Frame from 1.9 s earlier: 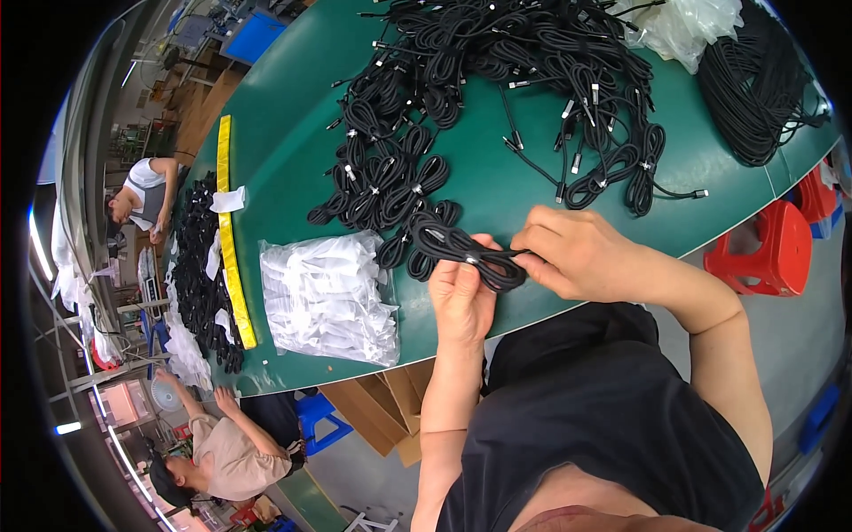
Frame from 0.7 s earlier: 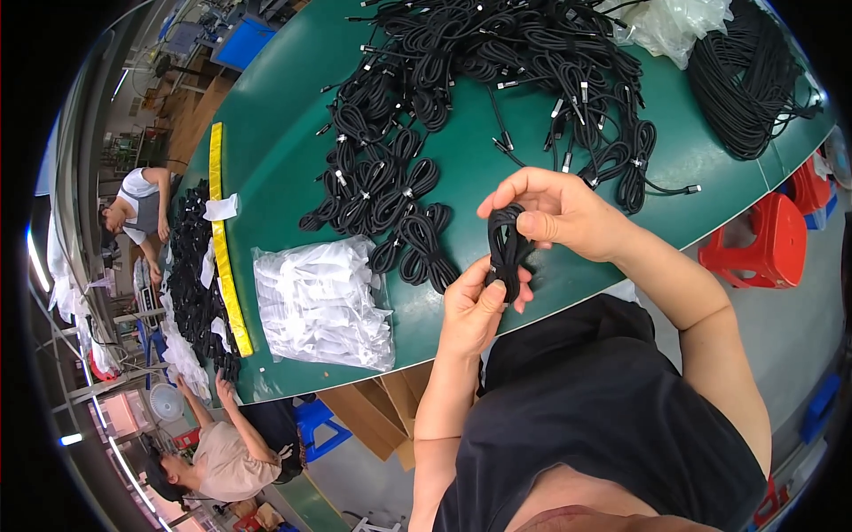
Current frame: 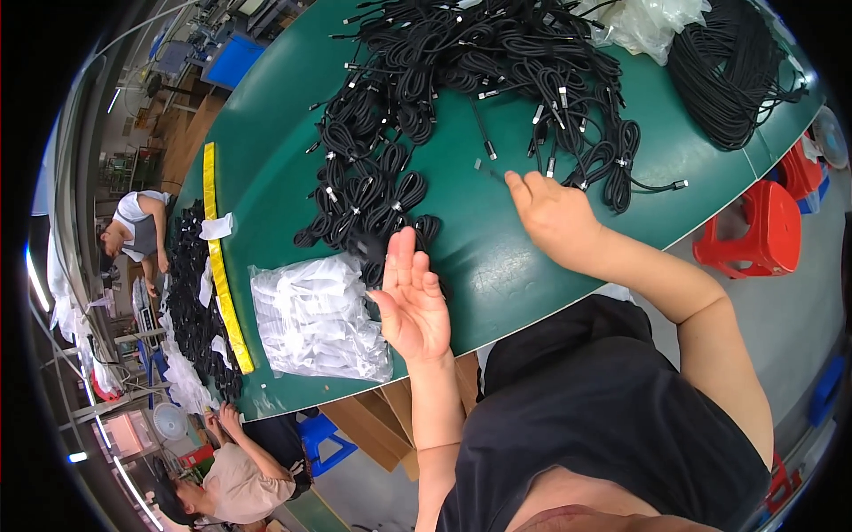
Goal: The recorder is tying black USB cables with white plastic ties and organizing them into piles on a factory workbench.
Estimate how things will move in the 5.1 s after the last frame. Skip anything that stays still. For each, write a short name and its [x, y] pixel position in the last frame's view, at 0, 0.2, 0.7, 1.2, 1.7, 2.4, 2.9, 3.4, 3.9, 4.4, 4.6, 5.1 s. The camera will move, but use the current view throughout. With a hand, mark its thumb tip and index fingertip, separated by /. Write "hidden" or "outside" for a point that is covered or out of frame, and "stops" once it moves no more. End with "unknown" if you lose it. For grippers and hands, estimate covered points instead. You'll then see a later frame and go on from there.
coiled black USB cable: [586, 173] [588, 173] [590, 172] [585, 190] [482, 230] [448, 277] [437, 267] [447, 256] [479, 257] [436, 269] [443, 274] [456, 283]
left hand: [366, 291]/[395, 237] [439, 274]/[451, 253] unknown
right hand: [532, 205]/[520, 178] [532, 213]/[518, 187] [553, 217]/[548, 196] [543, 245]/[534, 220] [508, 224]/[485, 208] [499, 236]/[487, 221] [491, 277]/[490, 266] [482, 274]/[488, 264] [481, 225]/[478, 210] [503, 309]/[483, 288] [515, 285]/[504, 266] [506, 290]/[504, 280]

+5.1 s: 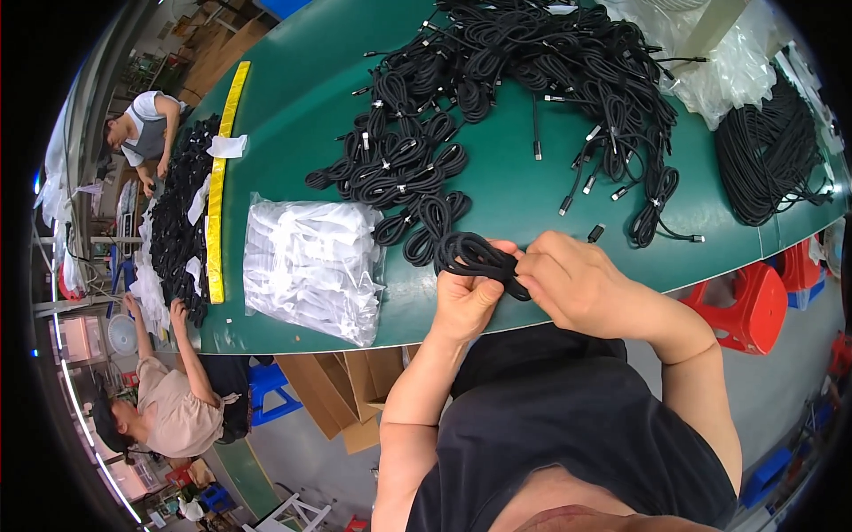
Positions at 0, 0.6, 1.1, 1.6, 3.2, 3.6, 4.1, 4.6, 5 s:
coiled black USB cable: [485, 263] [459, 252] [488, 245] [540, 259] [478, 207] stops
coiled black USB cable: hidden hidden hidden hidden [469, 222] [490, 224] [471, 224] [491, 235] [491, 248]
coiled black USB cable: hidden hidden hidden hidden hidden [424, 174] [424, 174] [424, 174] [467, 179]
left hand: [494, 287]/[499, 244] [458, 275]/[462, 235] [489, 270]/[502, 235] [518, 275]/[545, 260] [458, 228]/[478, 209] [493, 238]/[492, 216] [467, 229]/[476, 209] [479, 246]/[497, 221] [491, 263]/[489, 230]
right hand: [527, 284]/[529, 274] [543, 269]/[546, 258] [531, 284]/[529, 254] [544, 200]/[517, 207] [505, 231]/[498, 218] [517, 243]/[521, 231] [526, 250]/[538, 241] [520, 209]/[514, 164] [518, 185]/[510, 164]

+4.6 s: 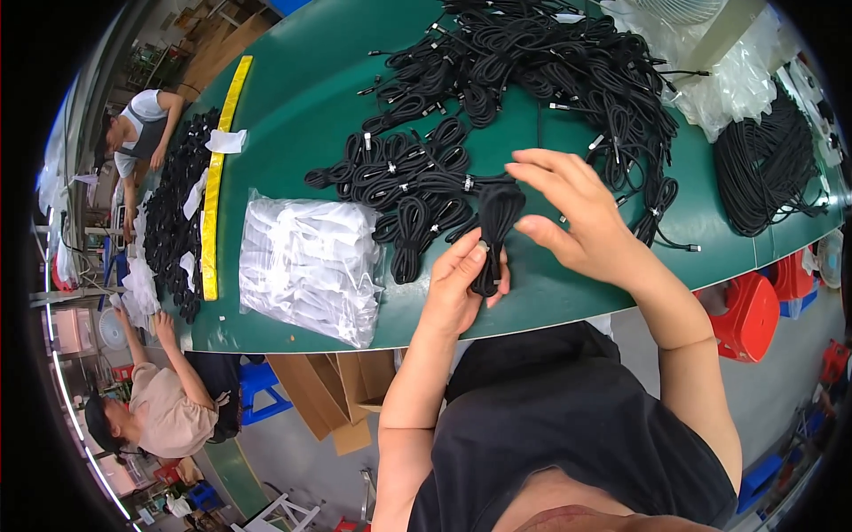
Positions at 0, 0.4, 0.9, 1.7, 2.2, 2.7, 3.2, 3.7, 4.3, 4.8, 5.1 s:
coiled black USB cable: [493, 241] [491, 253] [462, 253] [433, 246] [457, 242] [481, 244] [476, 238] [447, 254] [462, 252] [478, 256] [511, 288]
coiled black USB cable: [467, 184] [471, 184] [467, 182] [478, 202] [489, 192] [494, 190] [503, 183] [530, 181] stops
left hand: [481, 251]/[498, 227] [491, 268]/[490, 236] [467, 262]/[451, 244] [430, 253]/[404, 240] [463, 254]/[434, 248] [487, 259]/[480, 257] [483, 256]/[474, 250] [437, 255]/[408, 240] [485, 267]/[482, 235] [488, 272]/[504, 245] [499, 296]/[546, 285]
right hand: [525, 216]/[520, 171] [521, 192]/[513, 170] [509, 249]/[486, 209] [518, 223]/[501, 201] [516, 210]/[515, 184] [533, 200]/[528, 177] [544, 188]/[543, 172] [513, 223]/[510, 191] [507, 266]/[509, 255] [507, 282]/[504, 253] [505, 251]/[483, 239]

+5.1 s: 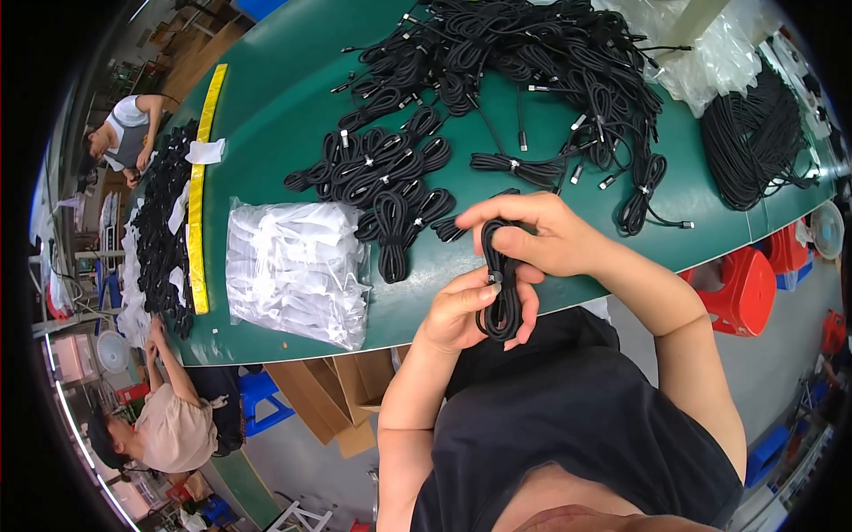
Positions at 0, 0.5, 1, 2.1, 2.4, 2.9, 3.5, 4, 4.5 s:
coiled black USB cable: [499, 278] [507, 249] [493, 239] hidden hidden hidden hidden hidden hidden
coiled black USB cable: [515, 166] [515, 166] [515, 166] [451, 234] [472, 228] [487, 265] [444, 277] [387, 273] [418, 241]
left hand: [487, 287]/[536, 272] [492, 265]/[506, 254] [451, 234]/[485, 251] [455, 240]/[457, 218] [474, 240]/[479, 221] [477, 258]/[511, 258] [459, 288]/[450, 250] [408, 274]/[417, 245] [432, 247]/[442, 223]
right hand: [490, 240]/[467, 229] [516, 204]/[513, 213] [517, 190]/[506, 172] [525, 242]/[524, 234] [513, 256]/[517, 245] [541, 241]/[508, 212] [504, 278]/[491, 261] [445, 287]/[445, 281] [465, 272]/[460, 248]

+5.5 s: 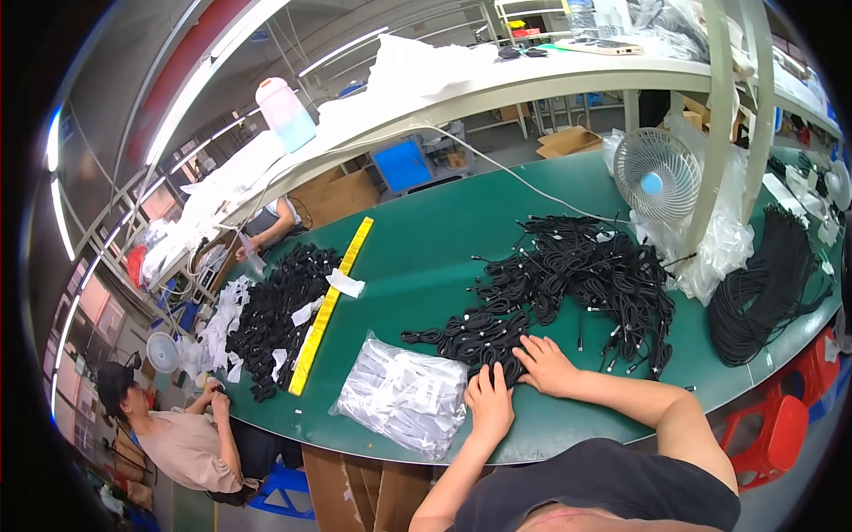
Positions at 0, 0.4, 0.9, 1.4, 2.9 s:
coiled black USB cable: [503, 368] [512, 357] stops
right hand: [521, 381]/[515, 351] [474, 68]/[471, 59] [463, 55]/[462, 60] [466, 54]/[468, 51] [470, 70]/[466, 68]

